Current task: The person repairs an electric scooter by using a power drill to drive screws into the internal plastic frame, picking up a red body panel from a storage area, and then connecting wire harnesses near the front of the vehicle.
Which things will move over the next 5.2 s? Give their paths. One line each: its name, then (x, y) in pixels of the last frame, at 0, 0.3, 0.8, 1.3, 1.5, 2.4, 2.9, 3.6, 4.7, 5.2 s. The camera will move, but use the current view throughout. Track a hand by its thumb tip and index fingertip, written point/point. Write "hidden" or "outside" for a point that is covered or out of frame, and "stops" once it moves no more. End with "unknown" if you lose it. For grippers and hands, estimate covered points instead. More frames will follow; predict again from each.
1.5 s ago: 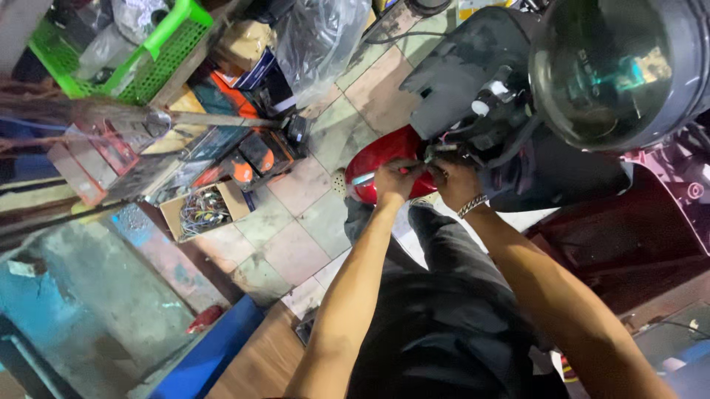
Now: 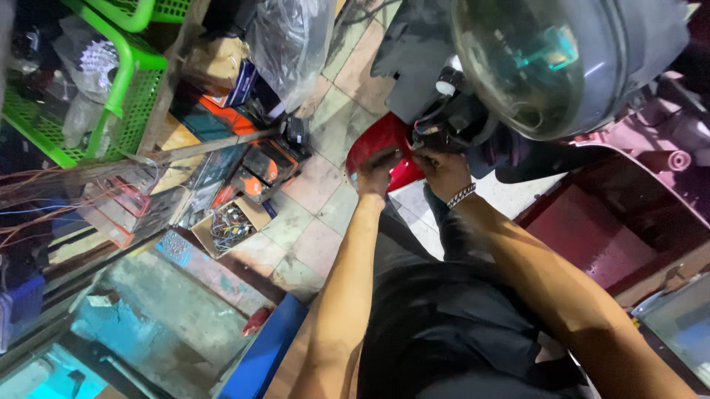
left hand: (397, 157)/(394, 150) (395, 152)/(396, 153) (398, 153)/(401, 152) (396, 156)/(396, 152) (374, 165)/(383, 167) (383, 187)/(392, 189) (398, 171)/(397, 164) (392, 162)/(399, 160) (410, 168)/(413, 167) (414, 167)/(415, 163)
right hand: (416, 159)/(414, 151) (416, 161)/(414, 155) (416, 161)/(415, 154) (412, 158)/(412, 153) (415, 163)/(415, 153) (433, 199)/(435, 190) (432, 164)/(423, 155) (419, 160)/(423, 157) (418, 167)/(423, 160) (420, 167)/(425, 164)

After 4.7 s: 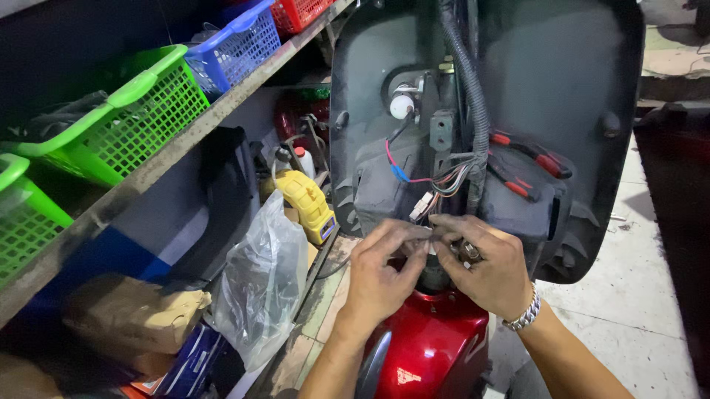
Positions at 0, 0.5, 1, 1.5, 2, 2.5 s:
small black part: (468, 253) (475, 260) (551, 330) (537, 336) hidden hidden
left hand: (423, 247)/(425, 232) (430, 245)/(427, 234) (419, 232)/(413, 224) (413, 231)/(411, 222) (420, 231)/(416, 220) (453, 255)/(455, 246)
right hand: (437, 246)/(435, 218) (439, 243)/(443, 226) (536, 328)/(546, 325) (517, 330)/(526, 330) (429, 312)/(430, 300) (497, 253)/(496, 247)

